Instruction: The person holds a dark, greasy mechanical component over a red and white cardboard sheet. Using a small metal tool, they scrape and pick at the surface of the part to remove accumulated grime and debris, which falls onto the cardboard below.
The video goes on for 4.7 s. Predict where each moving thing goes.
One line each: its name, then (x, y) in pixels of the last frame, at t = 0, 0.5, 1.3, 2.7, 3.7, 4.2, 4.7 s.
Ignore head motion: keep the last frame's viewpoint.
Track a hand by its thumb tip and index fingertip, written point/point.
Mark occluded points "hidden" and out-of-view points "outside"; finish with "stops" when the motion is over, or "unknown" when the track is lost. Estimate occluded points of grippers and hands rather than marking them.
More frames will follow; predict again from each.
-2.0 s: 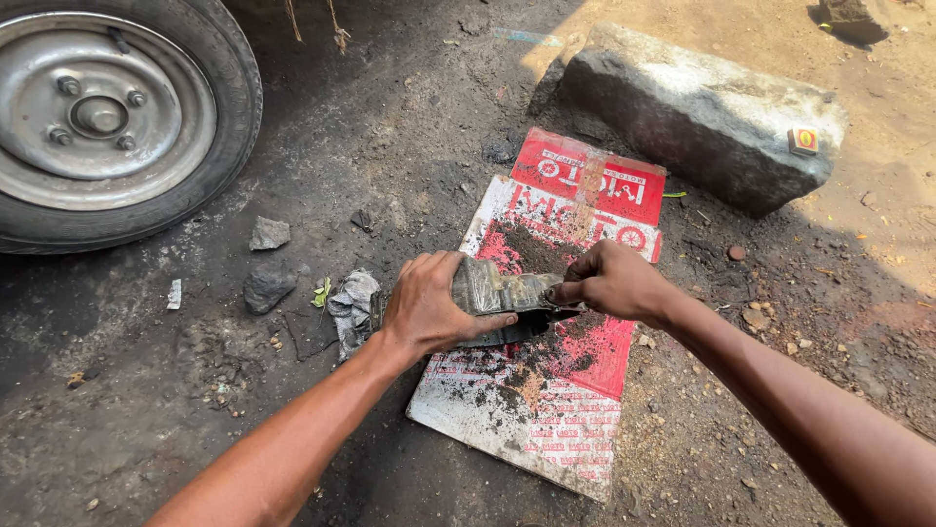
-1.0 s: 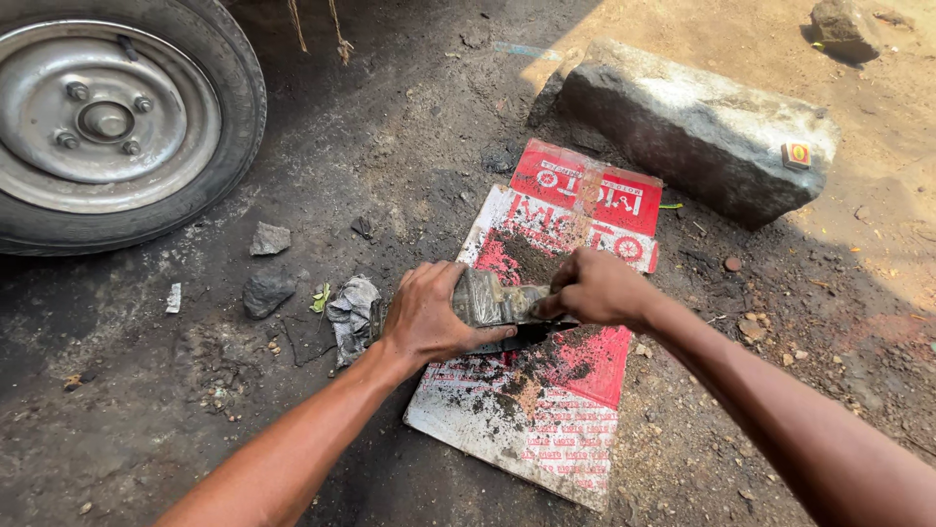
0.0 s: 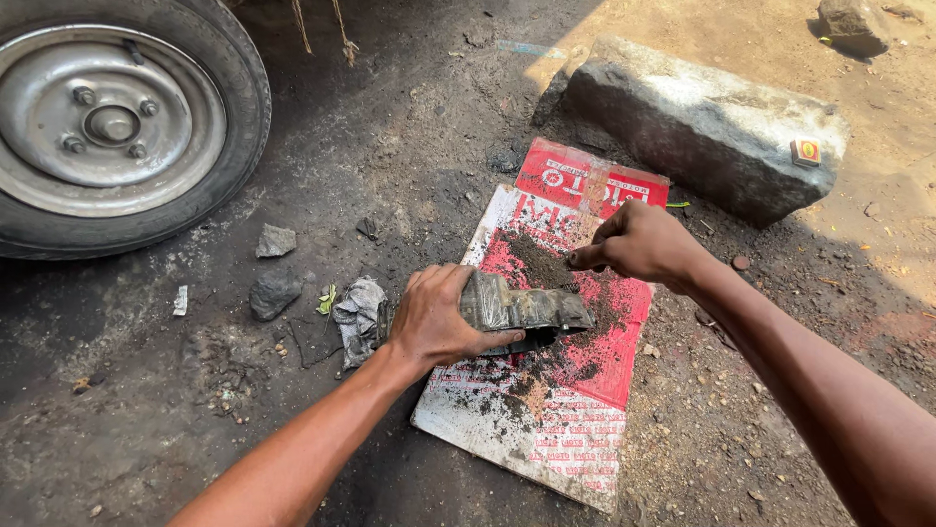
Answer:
small metal scraping tool: (567, 263) (553, 275) (522, 308) (574, 281) (586, 281) (573, 275) (539, 279)
left hand: (518, 347)/(472, 292) (518, 349)/(477, 286) (512, 341)/(472, 272) (513, 343)/(474, 276) (504, 353)/(468, 279) (510, 364)/(475, 284) (511, 358)/(473, 288)
right hand: (564, 274)/(579, 277) (551, 278)/(566, 280) (531, 303)/(550, 306) (572, 285)/(588, 275) (602, 274)/(601, 279) (580, 274)/(585, 282) (543, 281)/(552, 275)

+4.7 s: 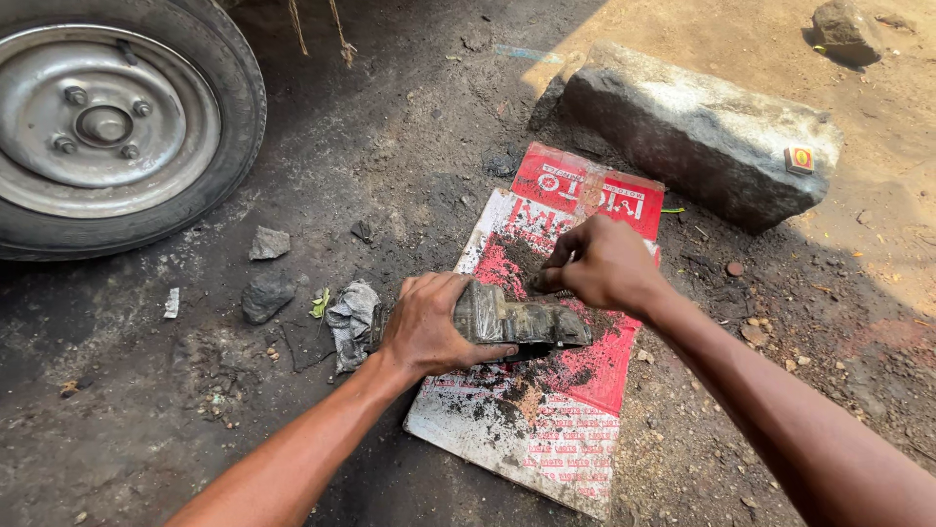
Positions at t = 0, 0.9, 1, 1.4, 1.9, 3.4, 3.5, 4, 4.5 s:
small metal scraping tool: (538, 283) (531, 277) (515, 309) (517, 310) (564, 281) (557, 307) (576, 286) (548, 305) (592, 285)
left hand: (509, 361)/(472, 291) (511, 369)/(471, 304) (513, 369)/(476, 294) (515, 381)/(479, 300) (516, 380)/(482, 296) (512, 375)/(479, 291) (511, 373)/(478, 292) (508, 373)/(479, 287) (503, 368)/(476, 287)
right hand: (542, 284)/(550, 278) (529, 283)/(539, 280) (529, 293)/(536, 292) (527, 297)/(544, 300) (560, 289)/(568, 289) (563, 302)/(568, 300) (579, 291)/(590, 290) (561, 302)/(559, 296) (584, 289)/(592, 284)

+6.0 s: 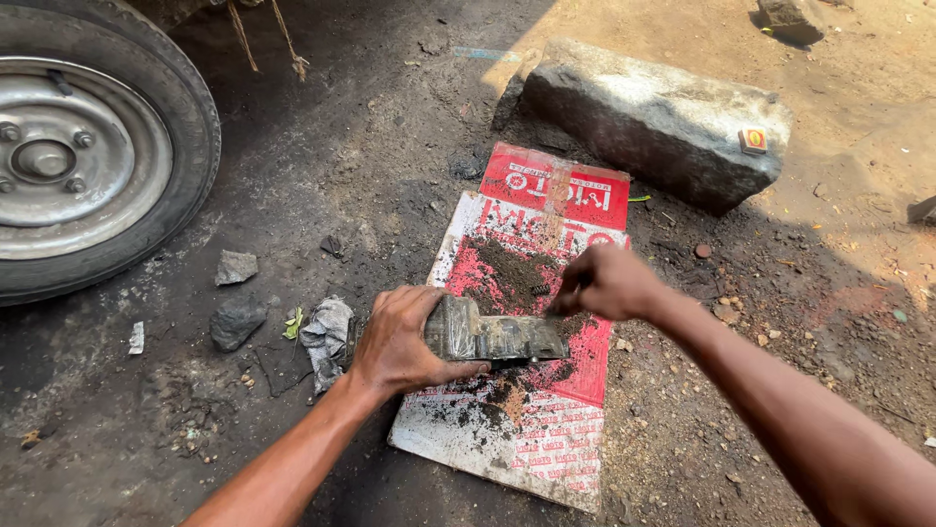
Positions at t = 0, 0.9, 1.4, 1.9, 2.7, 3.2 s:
greasy metal engine casing: (468, 334) (440, 335) (462, 329) (456, 337) (464, 340) (466, 340)
small metal scraping tool: (551, 312) (529, 316) (523, 315) (580, 267) (476, 310) (478, 299)
left hand: (478, 385)/(445, 303) (423, 368)/(404, 295) (493, 366)/(446, 303) (466, 333)/(466, 286) (400, 291)/(431, 246) (457, 325)/(438, 252)
right hand: (563, 292)/(567, 292) (541, 316)/(542, 308) (530, 318)/(530, 313) (591, 271)/(594, 271) (490, 311)/(491, 311) (495, 299)/(497, 287)

